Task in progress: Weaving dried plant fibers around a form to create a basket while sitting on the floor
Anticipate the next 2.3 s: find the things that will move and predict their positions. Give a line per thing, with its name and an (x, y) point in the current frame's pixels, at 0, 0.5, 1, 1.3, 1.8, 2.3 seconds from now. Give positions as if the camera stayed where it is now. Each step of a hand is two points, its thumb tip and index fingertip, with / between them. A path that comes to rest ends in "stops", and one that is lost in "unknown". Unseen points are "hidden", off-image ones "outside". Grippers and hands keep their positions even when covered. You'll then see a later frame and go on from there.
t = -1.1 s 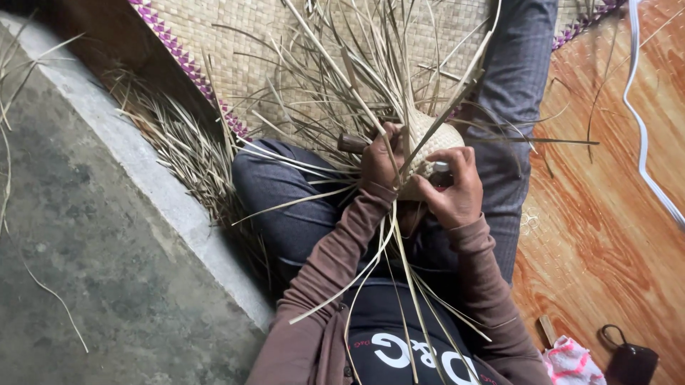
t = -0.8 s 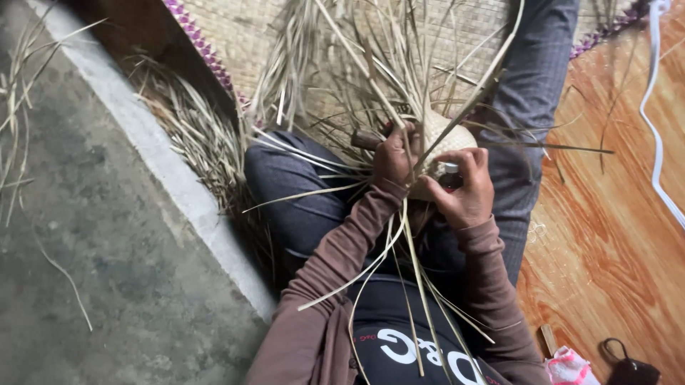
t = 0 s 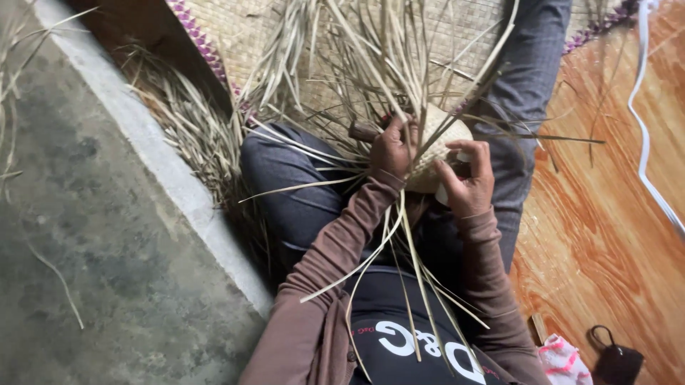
small white bottle: (452, 175) (455, 177) (447, 167) (442, 169) (442, 171) (437, 174)
right hand: (433, 160)/(451, 147) (430, 164)/(451, 152) (417, 173)/(442, 154) (416, 180)/(436, 152) (418, 181)/(434, 150) (412, 184)/(430, 150)

